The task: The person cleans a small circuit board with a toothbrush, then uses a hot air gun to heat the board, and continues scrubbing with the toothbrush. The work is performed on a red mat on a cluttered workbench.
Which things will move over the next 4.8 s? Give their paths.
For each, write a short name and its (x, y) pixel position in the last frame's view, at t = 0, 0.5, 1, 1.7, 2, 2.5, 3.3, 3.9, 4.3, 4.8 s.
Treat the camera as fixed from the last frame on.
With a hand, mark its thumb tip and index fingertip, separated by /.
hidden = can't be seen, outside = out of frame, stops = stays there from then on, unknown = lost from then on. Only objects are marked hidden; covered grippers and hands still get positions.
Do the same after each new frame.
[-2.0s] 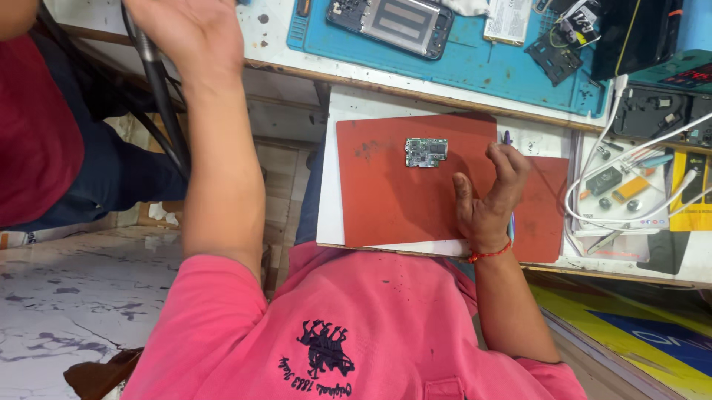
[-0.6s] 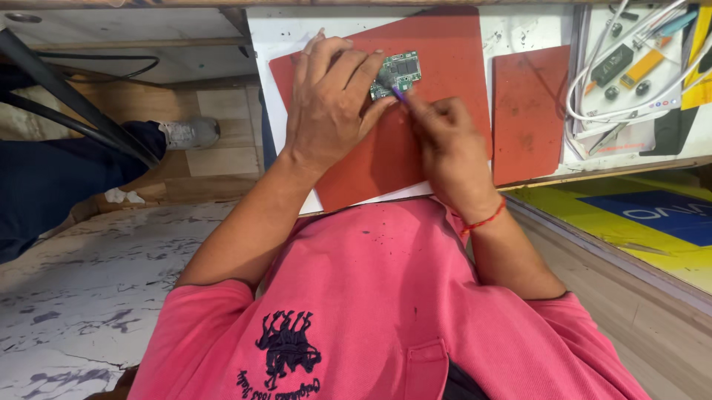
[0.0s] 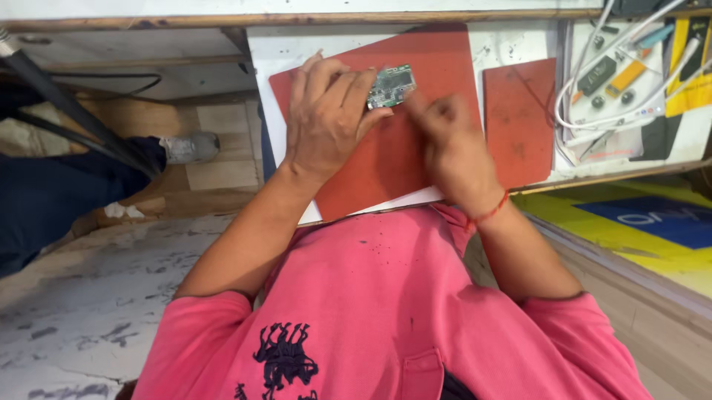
small green circuit board: (390, 87) (385, 89) (388, 89) (379, 81) (375, 81) (377, 82) stops
purple toothbrush: (406, 96) (382, 110) (388, 103) (378, 93) (398, 72) (398, 70) (380, 90) (400, 65) (401, 72) (406, 71)
left hand: (388, 114)/(371, 69) (375, 118)/(358, 77) (377, 117)/(356, 82) (369, 107)/(349, 73) (369, 103)/(349, 68) (368, 106)/(349, 73) (371, 105)/(350, 73) (371, 106)/(350, 76) (368, 111)/(346, 67) (375, 107)/(355, 76)
right hand: (429, 133)/(401, 93) (425, 140)/(395, 105) (428, 131)/(399, 94) (414, 120)/(389, 87) (418, 117)/(396, 81) (418, 122)/(394, 85) (414, 120)/(388, 83) (422, 120)/(396, 84) (416, 105)/(396, 76) (427, 121)/(396, 86)

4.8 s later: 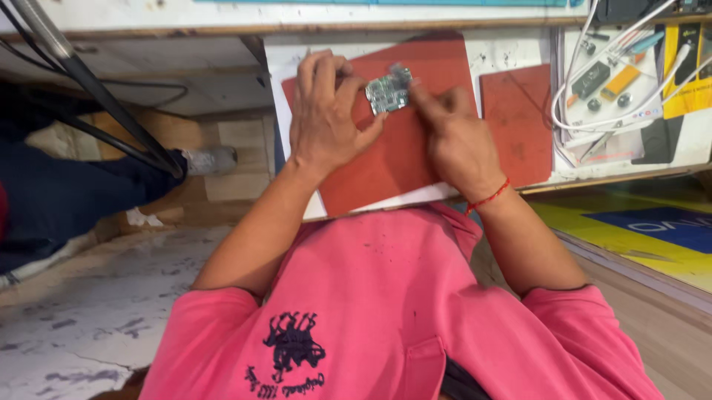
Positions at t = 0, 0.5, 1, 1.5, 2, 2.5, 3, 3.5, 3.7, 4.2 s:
purple toothbrush: (411, 82) (392, 109) (390, 108) (397, 104) (404, 99) (399, 98) (395, 102) (406, 88) (396, 103) (416, 85)

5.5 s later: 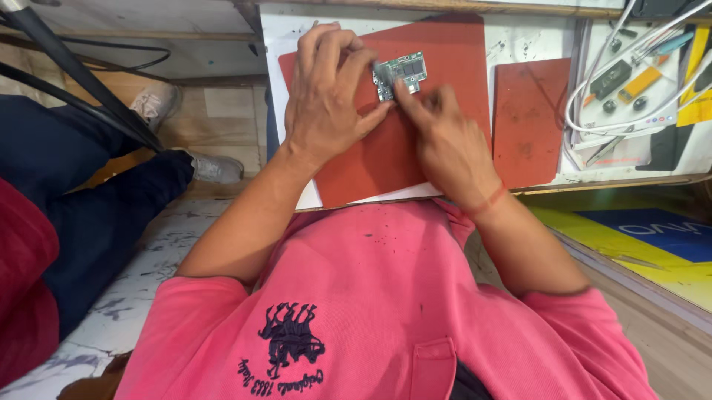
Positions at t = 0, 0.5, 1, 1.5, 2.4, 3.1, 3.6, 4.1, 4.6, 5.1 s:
purple toothbrush: (395, 82) (406, 94) (405, 95) (409, 82) (399, 95) (398, 101) (402, 98) (422, 69) (425, 80) (421, 67)
left hand: (386, 103)/(373, 56) (386, 107)/(374, 73) (386, 100)/(375, 73) (388, 105)/(368, 71) (388, 107)/(363, 78) (387, 113)/(374, 73) (388, 110)/(368, 76) stops
right hand: (429, 122)/(399, 82) (445, 121)/(419, 82) (444, 123)/(418, 88) (438, 121)/(411, 83) (435, 124)/(408, 87) (435, 134)/(406, 94) (436, 127)/(409, 88) (445, 130)/(421, 90) (444, 128)/(422, 86) (438, 120)/(415, 82)

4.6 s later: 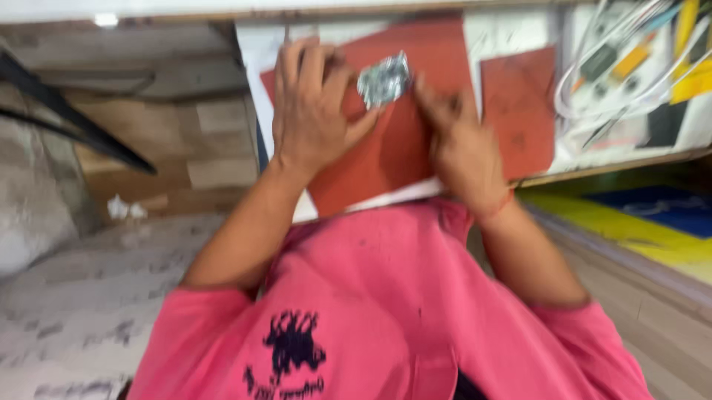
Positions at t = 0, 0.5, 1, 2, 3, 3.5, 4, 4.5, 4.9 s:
purple toothbrush: (412, 79) (406, 66) (388, 86) (381, 92) (392, 65) (380, 74) (399, 70) (406, 58) (382, 96)
left hand: (370, 113)/(347, 79) (373, 110)/(350, 82) (372, 107)/(349, 78) (372, 104)/(351, 73) (376, 103)/(360, 56) (361, 75)/(352, 35) (359, 83)/(351, 48) (372, 106)/(350, 72) (370, 103)/(346, 74)
right hand: (435, 125)/(409, 85) (429, 117)/(402, 82) (427, 112)/(396, 76) (424, 115)/(388, 84) (421, 110)/(390, 79) (424, 127)/(390, 82) (422, 123)/(395, 85) (425, 113)/(398, 77) (422, 119)/(389, 83)

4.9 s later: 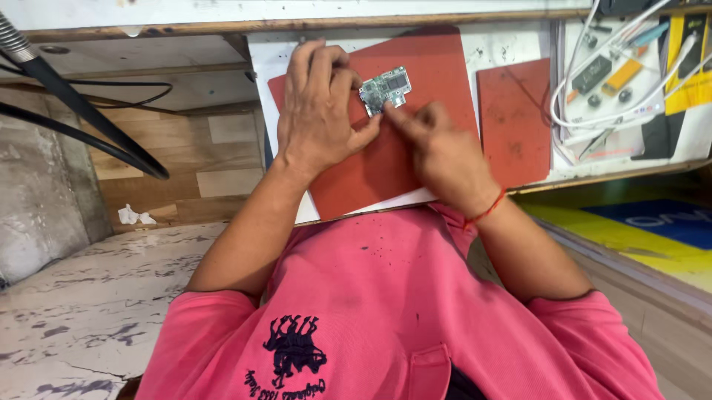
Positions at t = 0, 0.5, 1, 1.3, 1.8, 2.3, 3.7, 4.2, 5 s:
purple toothbrush: (385, 107) (407, 101) (405, 107) (386, 113) (391, 109) (391, 114) (390, 105) (408, 88) (408, 98)
right hand: (424, 130)/(392, 95) (435, 140)/(407, 105) (439, 140)/(409, 106) (430, 136)/(398, 105) (430, 134)/(396, 101) (420, 139)/(393, 109) (422, 131)/(396, 100) (437, 132)/(405, 95) (438, 129)/(410, 91)

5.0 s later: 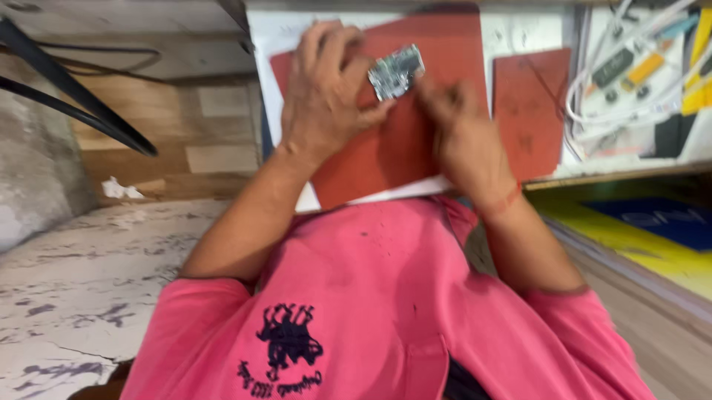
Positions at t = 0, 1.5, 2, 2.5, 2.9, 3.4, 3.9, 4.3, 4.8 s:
purple toothbrush: (415, 80) (407, 85) (410, 61) (416, 63) (422, 49) (421, 52) (408, 53) (389, 81) (395, 97)
right hand: (444, 115)/(417, 73) (436, 115)/(412, 74) (437, 109)/(415, 66) (440, 100)/(417, 62) (437, 101)/(414, 65) (444, 105)/(415, 71) (430, 101)/(406, 65) (428, 130)/(397, 83) (424, 132)/(394, 87)

